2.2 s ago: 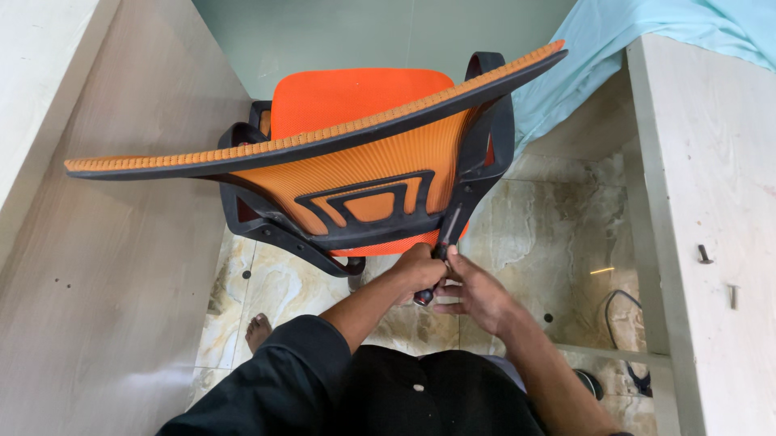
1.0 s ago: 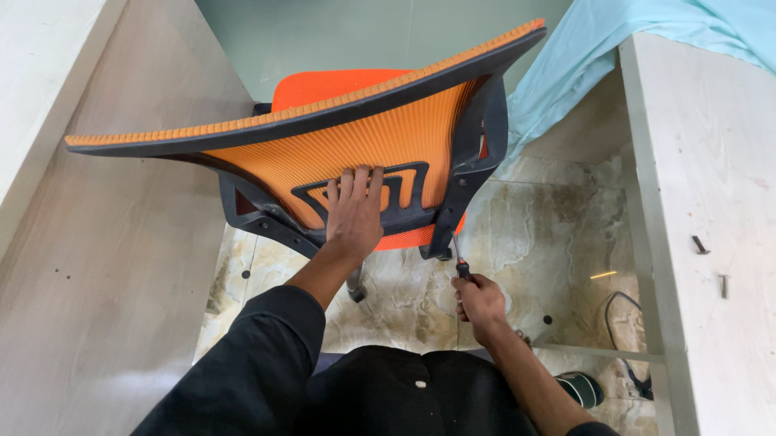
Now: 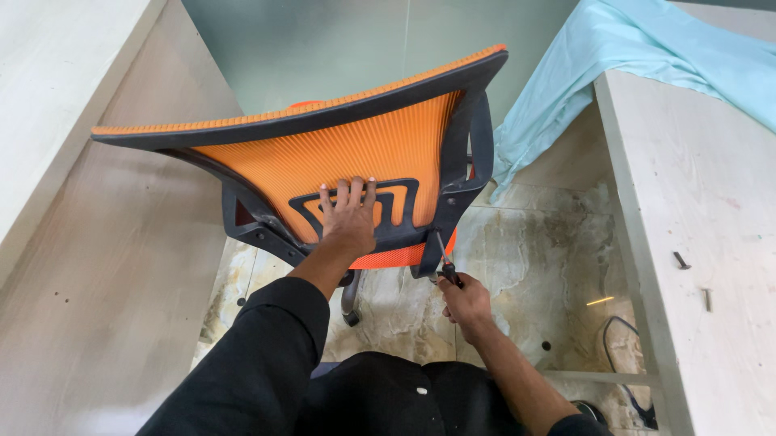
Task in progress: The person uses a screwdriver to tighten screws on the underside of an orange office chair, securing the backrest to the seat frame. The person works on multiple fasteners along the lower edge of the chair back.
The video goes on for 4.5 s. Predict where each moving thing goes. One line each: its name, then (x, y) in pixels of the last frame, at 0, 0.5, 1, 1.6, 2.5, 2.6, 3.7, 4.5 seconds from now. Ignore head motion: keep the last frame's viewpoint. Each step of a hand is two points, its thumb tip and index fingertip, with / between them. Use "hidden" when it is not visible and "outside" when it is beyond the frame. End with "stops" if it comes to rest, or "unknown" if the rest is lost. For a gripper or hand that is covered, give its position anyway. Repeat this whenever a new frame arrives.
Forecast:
orange office chair: (347, 170) (351, 169) (358, 168) (373, 170) (371, 168) (371, 166) (364, 167) (365, 156)
dark-handled screwdriver: (450, 269) (453, 261) (458, 254) (469, 226) (401, 266) (408, 264) (411, 270) (398, 262)
left hand: (365, 236)/(370, 178) (364, 237)/(371, 179) (367, 233)/(374, 182) (306, 255)/(337, 220) (281, 213)/(259, 198) (281, 213)/(261, 197) (293, 205)/(252, 192) (292, 205)/(278, 193)
right hand: (441, 279)/(442, 285) (444, 266)/(443, 276) (452, 264)/(459, 265) (455, 232)/(458, 240) (397, 278)/(406, 278) (402, 275)/(412, 275) (404, 282)/(414, 271) (395, 275)/(405, 275)

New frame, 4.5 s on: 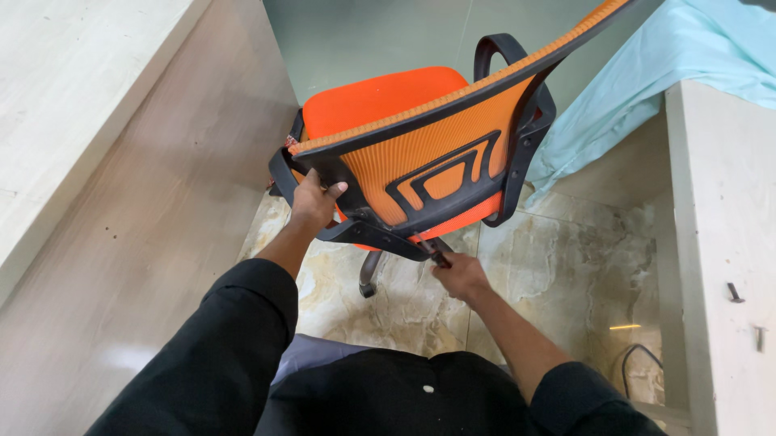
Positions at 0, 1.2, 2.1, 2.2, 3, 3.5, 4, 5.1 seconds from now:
dark-handled screwdriver: (436, 256) (404, 264) (401, 270) (402, 270) (405, 270) (408, 270) (409, 269) (400, 269)
left hand: (346, 183)/(332, 169) (336, 249)/(334, 215) (335, 254)/(340, 216) (334, 254)/(340, 215) (338, 258)/(341, 215) (336, 259)/(341, 217) (341, 262)/(342, 217) (336, 250)/(338, 217)
right hand: (432, 268)/(441, 269) (399, 277)/(410, 277) (398, 282)/(401, 287) (400, 279)/(397, 283) (399, 282)/(407, 285) (404, 282)/(410, 287) (406, 282)/(415, 283) (390, 275)/(398, 291)

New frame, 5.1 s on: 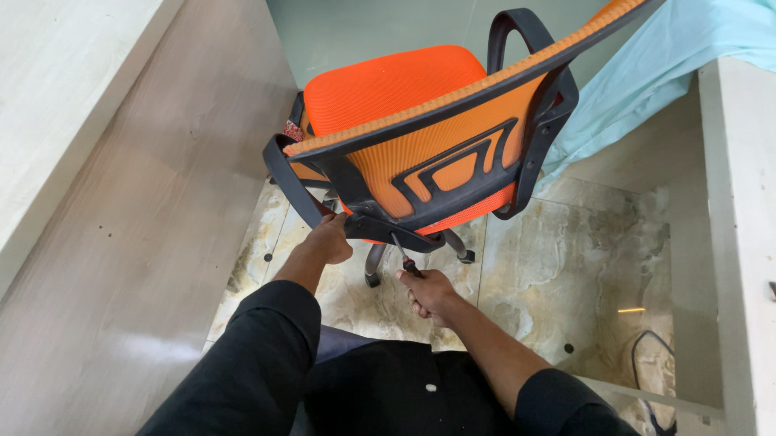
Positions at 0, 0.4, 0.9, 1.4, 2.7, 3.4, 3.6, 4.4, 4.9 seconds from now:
left hand: (342, 246)/(343, 211) (339, 247)/(341, 213) (343, 243)/(343, 218) (344, 248)/(343, 220) (344, 255)/(339, 215) (344, 258)/(340, 215) (344, 258)/(341, 215) (346, 246)/(342, 216) (356, 237)/(348, 218)
right hand: (399, 272)/(407, 288) (395, 276)/(413, 284) (413, 266)/(405, 279) (386, 261)/(387, 280) (408, 272)/(413, 263) (402, 268)/(404, 268) (410, 275)/(418, 267) (417, 260)/(410, 276) (419, 260)/(414, 266)

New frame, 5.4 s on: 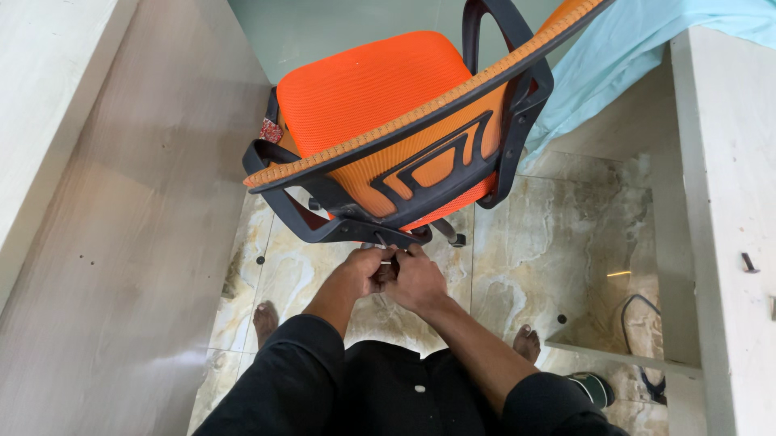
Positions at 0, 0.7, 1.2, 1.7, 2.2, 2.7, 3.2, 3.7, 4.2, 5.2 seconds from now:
dark-handled screwdriver: (389, 262) (386, 263) (391, 259) (387, 259) (395, 268) (389, 265) (397, 254) (387, 256) (386, 243) (388, 242)
left hand: (394, 245)/(395, 252) (393, 248)/(393, 259) (395, 245)/(392, 258) (390, 245)/(391, 258) (392, 246)/(394, 253) (394, 256)/(395, 266) (398, 244)/(398, 254) (392, 239)/(394, 246) (380, 230)/(386, 233) (385, 230)/(392, 234)
right hand: (390, 276)/(396, 261) (390, 278)/(393, 257) (391, 262)/(396, 269) (383, 263)/(381, 275) (388, 260)/(384, 274) (391, 286)/(397, 271) (390, 266)/(396, 249) (390, 254)/(391, 261) (383, 253)/(399, 238) (386, 251)/(404, 237)

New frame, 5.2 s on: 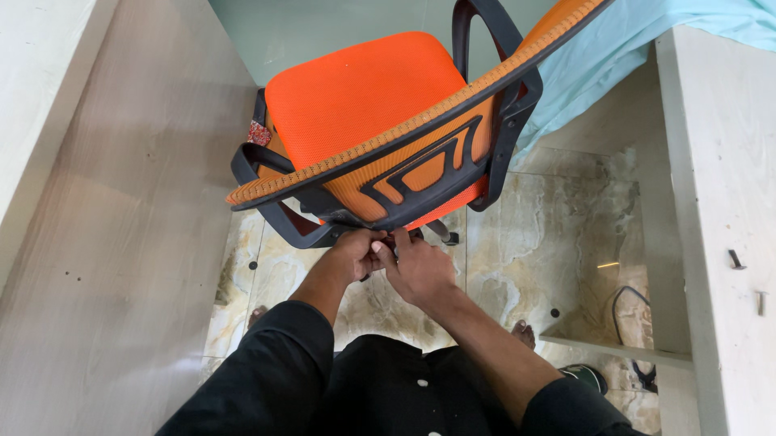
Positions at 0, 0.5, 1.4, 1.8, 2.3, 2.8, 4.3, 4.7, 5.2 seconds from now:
right hand: (383, 254)/(400, 239) (381, 249)/(390, 237) (386, 262)/(383, 240) (379, 245)/(392, 234) (377, 238)/(390, 219) (386, 253)/(386, 225) (393, 254)/(390, 233) (394, 235)/(405, 228) (393, 252)/(388, 228)

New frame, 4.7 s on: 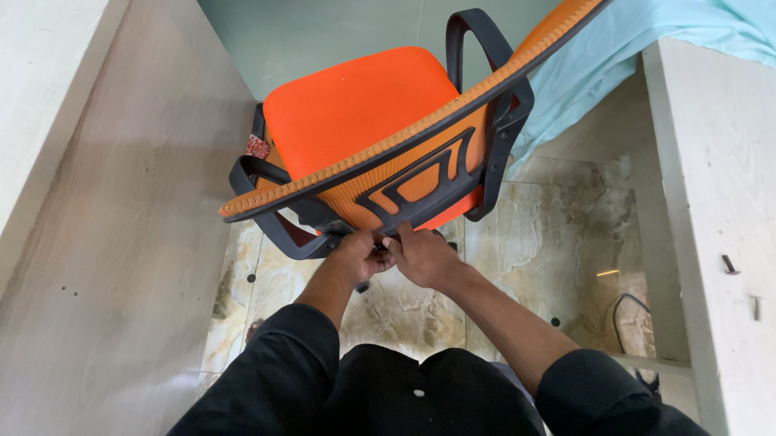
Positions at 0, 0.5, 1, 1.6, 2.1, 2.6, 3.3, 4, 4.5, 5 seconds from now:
dark-handled screwdriver: (382, 246) (393, 251) (373, 254) (367, 253) (372, 249) (379, 251) (385, 254) (386, 247) (373, 253) (373, 256)
left hand: (379, 234)/(388, 238) (381, 233)/(390, 241) (374, 231)/(383, 240) (374, 237)/(377, 241) (372, 229)/(378, 242) (379, 234)/(382, 248) (379, 236)/(383, 248) (373, 234)/(381, 241) (368, 233)/(375, 243) (369, 237)/(372, 247)
right hand: (390, 243)/(401, 237) (390, 261)/(384, 237) (387, 270)/(378, 244) (378, 267)/(372, 244) (383, 264)/(380, 239) (388, 258)/(379, 241) (370, 262)/(376, 250) (370, 253)/(381, 244) (356, 254)/(365, 248) (368, 268)/(371, 243)

